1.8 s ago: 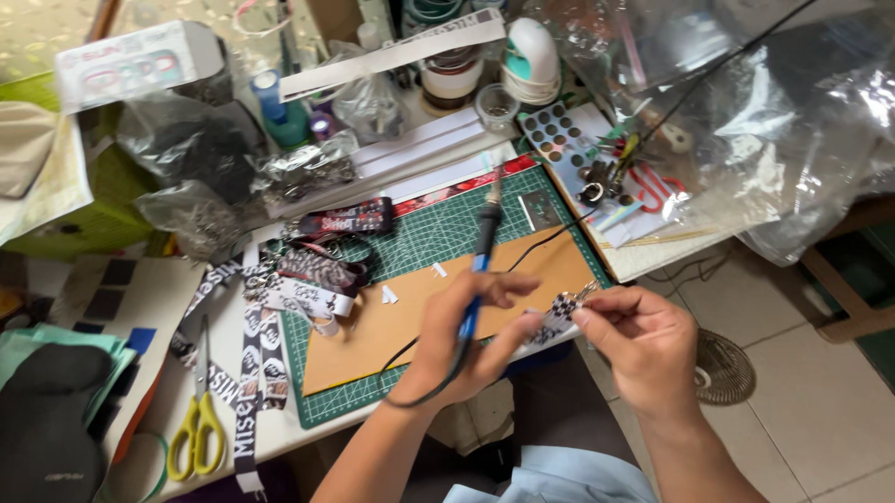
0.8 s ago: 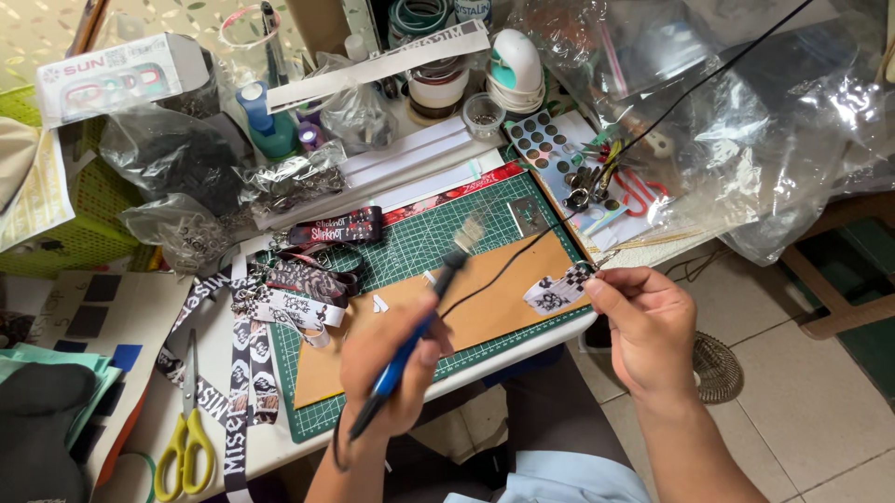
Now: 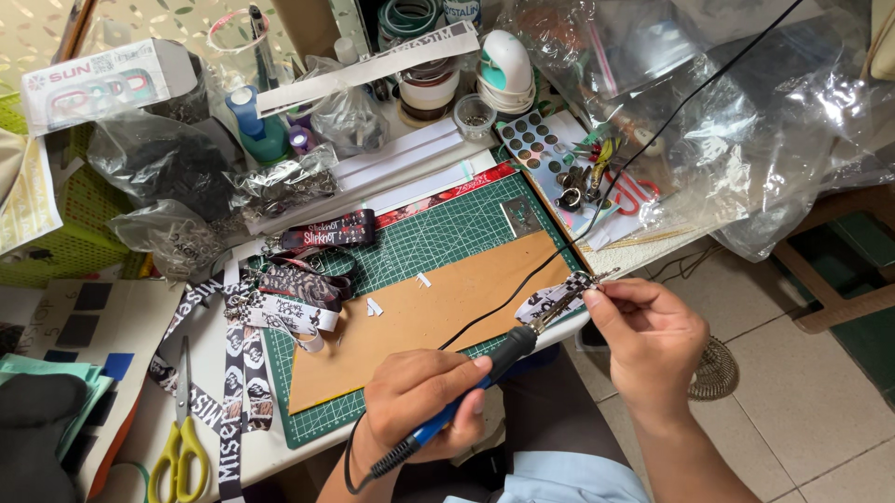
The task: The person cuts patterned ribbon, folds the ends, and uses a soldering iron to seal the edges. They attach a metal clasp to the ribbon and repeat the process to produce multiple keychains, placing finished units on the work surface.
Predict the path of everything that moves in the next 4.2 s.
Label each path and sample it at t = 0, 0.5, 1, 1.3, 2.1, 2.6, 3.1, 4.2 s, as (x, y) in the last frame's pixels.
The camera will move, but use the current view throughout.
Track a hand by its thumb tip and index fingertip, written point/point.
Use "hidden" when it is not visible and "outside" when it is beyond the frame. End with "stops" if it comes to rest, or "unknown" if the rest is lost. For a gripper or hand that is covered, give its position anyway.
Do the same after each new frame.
blue and black soldering iron: (480, 374) (466, 380) (487, 284) (449, 283) (452, 289) (454, 285) (454, 282) (475, 359)
white checkered ribbon keychain with clasp: (559, 298) (561, 297) (527, 336) (523, 310) (520, 318) (517, 337) (518, 331) (567, 288)
left hand: (477, 388)/(482, 361) (481, 426)/(467, 371) (521, 328)/(494, 309) (493, 298)/(480, 293) (511, 321)/(470, 314) (505, 308)/(467, 309) (510, 308)/(470, 318) (475, 365)/(479, 344)
right hand: (596, 297)/(605, 287) (595, 294)/(604, 281) (545, 329)/(552, 315) (549, 303)/(552, 293) (544, 321)/(535, 310) (536, 326)/(530, 322) (537, 324)/(532, 313) (593, 276)/(592, 270)

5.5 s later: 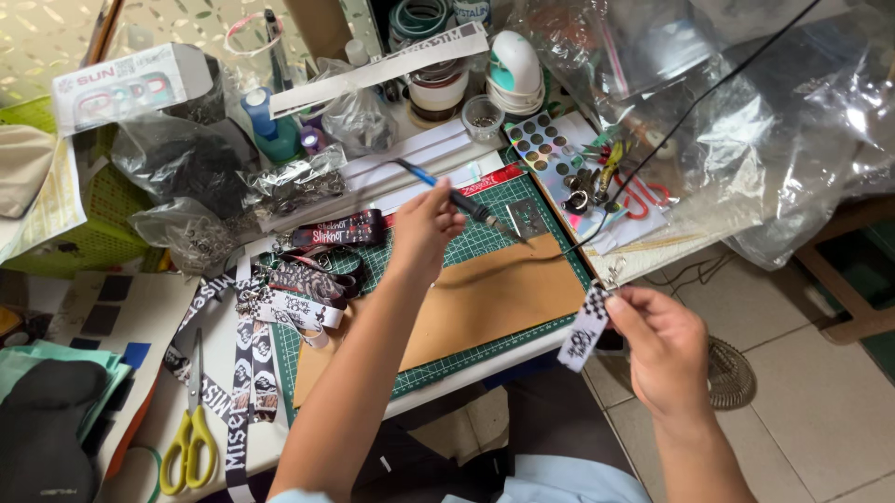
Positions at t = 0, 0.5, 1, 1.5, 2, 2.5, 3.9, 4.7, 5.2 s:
blue and black soldering iron: (464, 204) (498, 184) (488, 187) stops
white checkered ribbon keychain with clasp: (590, 321) (606, 322) (544, 332) (472, 333) (418, 355) (391, 365) (277, 311) (285, 302) (285, 302)
black and white Misery ribbon strip: (175, 351) (175, 351) (175, 351) (175, 351) (175, 351) (175, 351) hidden (181, 330) (93, 264)
left hand: (444, 181)/(453, 195) (496, 168)/(488, 196) (543, 315)/(546, 301) (426, 367)/(432, 354) (379, 351)/(398, 344) (369, 392)/(367, 383) (210, 274)/(195, 274) (168, 357)/(152, 356) (3, 244)/(32, 247)
right hand: (617, 306)/(612, 294) (630, 311)/(624, 301) (563, 317)/(560, 307) (483, 320)/(480, 312) (423, 366)/(417, 335) (403, 372)/(395, 365) (315, 309)/(329, 288) (394, 364)/(385, 338) (397, 367)/(388, 343)

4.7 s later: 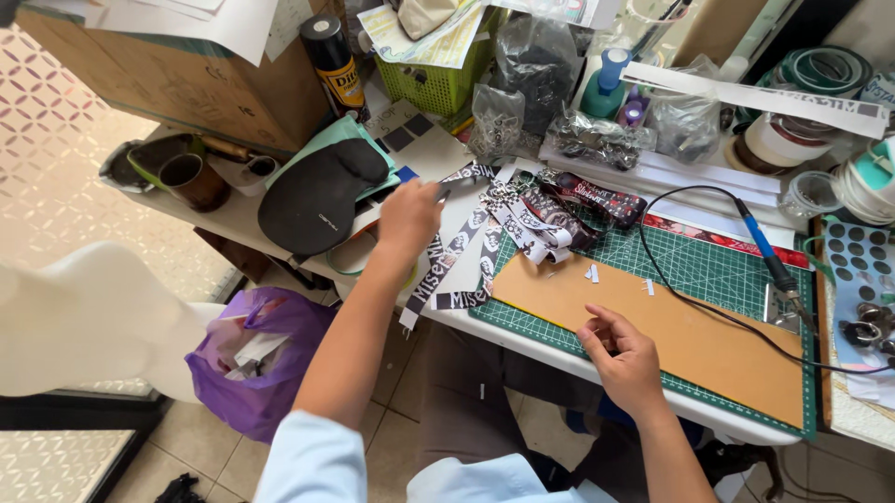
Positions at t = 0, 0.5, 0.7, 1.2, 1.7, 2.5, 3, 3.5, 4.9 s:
black and white Misery ribbon strip: (439, 191) (452, 110) (517, 112) (633, 311) (627, 328) (641, 393) (671, 429) (655, 352) (702, 343)
left hand: (442, 203)/(434, 194) (457, 64)/(462, 77) (521, 82)/(526, 96) (546, 309)/(546, 310) (502, 298)/(507, 289) (599, 340)/(621, 327) (612, 334)/(628, 314) (537, 268)/(536, 250) (541, 276)/(545, 279)
right hand: (583, 334)/(586, 310) (583, 338)/(585, 316) (593, 320)/(594, 299) (714, 309)/(710, 312) (770, 371)/(772, 364) (615, 396)/(656, 356) (678, 381)/(656, 377) (767, 438)/(749, 427) (890, 419)/(880, 429)

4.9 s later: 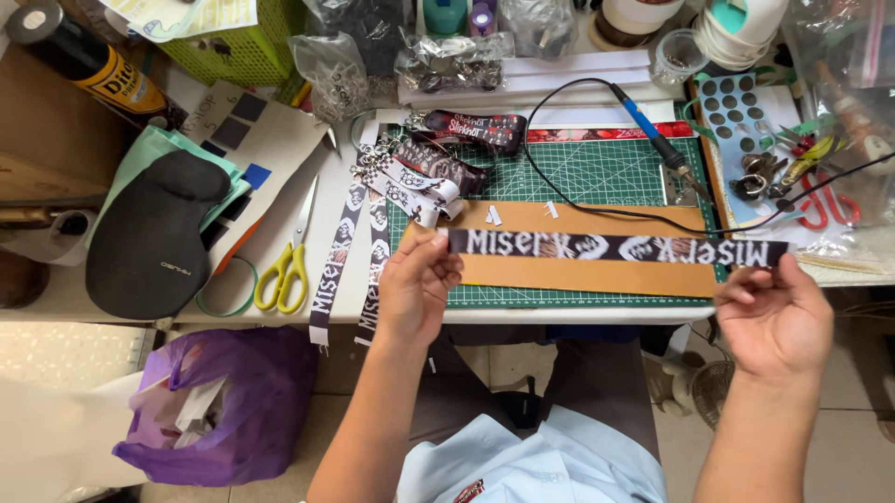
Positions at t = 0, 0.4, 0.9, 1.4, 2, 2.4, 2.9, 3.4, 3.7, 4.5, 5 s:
black and white Misery ribbon strip: (615, 247) (628, 316) (633, 435) (604, 323) (630, 286) (633, 270) (552, 260) (581, 274) (573, 278) (590, 284) (607, 296)
left hand: (436, 239)/(442, 240) (493, 327)/(493, 320) (584, 301)/(588, 289) (504, 241)/(509, 237) (508, 254)/(508, 248) (546, 265)/(548, 268) (522, 254)/(528, 248) (533, 269)/(535, 259) (533, 293)/(542, 290) (538, 285)/(534, 266) (507, 260)/(509, 261)
right hand: (791, 257)/(784, 270) (832, 245)/(825, 245) (599, 287)/(578, 294) (603, 318)/(589, 304) (629, 270)/(628, 258) (551, 279)/(551, 273) (549, 269)/(534, 257) (554, 276)/(549, 260) (581, 283)/(581, 281) (581, 287)/(568, 266) (647, 267)/(647, 260)

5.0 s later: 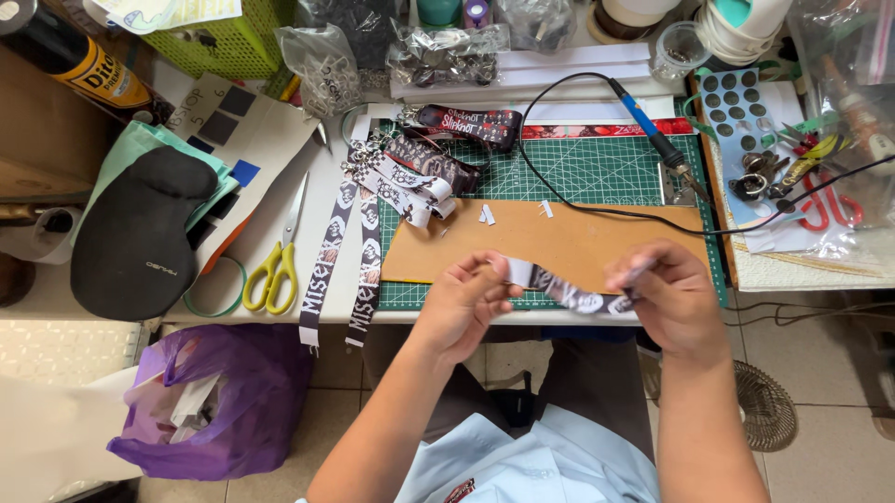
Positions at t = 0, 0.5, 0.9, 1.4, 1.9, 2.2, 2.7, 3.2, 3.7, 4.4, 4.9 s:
black and white Misery ribbon strip: (598, 303) (621, 264) (628, 277) (580, 288) (637, 283) (551, 293) (553, 297) (562, 296) (554, 295) (558, 304) (561, 276)
left hand: (498, 265)/(500, 266) (425, 246)/(424, 242) (443, 252)/(438, 239) (495, 277)/(489, 260) (453, 262)/(460, 250) (516, 308)/(521, 281) (530, 309)/(521, 259) (532, 304)/(526, 286) (528, 288)/(527, 275) (508, 286)/(505, 264) (514, 304)/(520, 297)
right hand: (640, 274)/(640, 267) (755, 270)/(765, 281) (768, 276)/(774, 286) (627, 284)/(624, 278) (744, 258)/(733, 262) (573, 302)/(575, 294) (554, 306)/(551, 278) (554, 307)/(552, 286) (555, 296)/(543, 283) (552, 295)/(546, 256) (545, 304)/(545, 292)

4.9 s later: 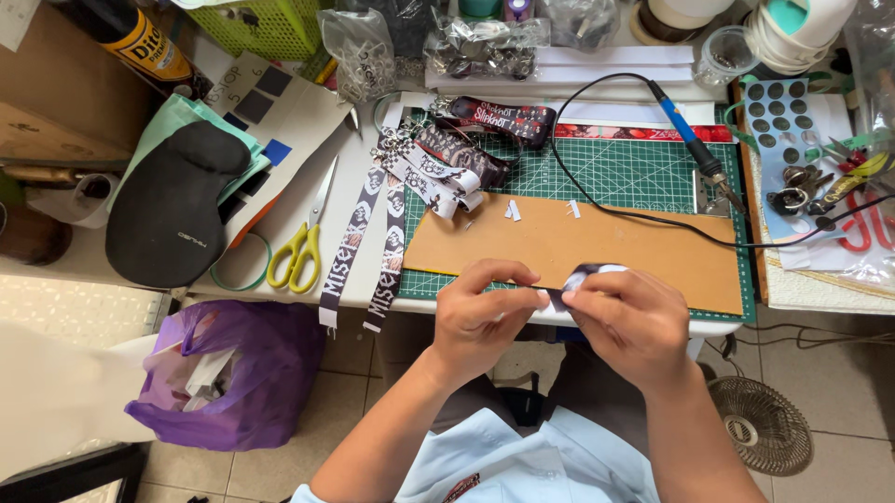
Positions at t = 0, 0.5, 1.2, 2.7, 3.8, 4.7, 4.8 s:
black and white Misery ribbon strip: (587, 277) (592, 303) (631, 299) (602, 317) (646, 313) (724, 351) (705, 350)
yellow-handled scissors: (308, 233) (308, 233) (321, 229) (511, 252) (515, 250) (588, 303) (560, 296)
left hand: (537, 302)/(544, 295) (314, 241)/(295, 231) (333, 262)/(302, 256) (546, 311)/(530, 255) (494, 283)/(516, 245) (614, 361)/(605, 323) (586, 351)/(575, 312)
right hand: (568, 304)/(570, 292) (605, 252)/(594, 234) (636, 254)/(640, 243) (623, 304)/(631, 318) (730, 309)/(713, 306) outside/(878, 330) outside

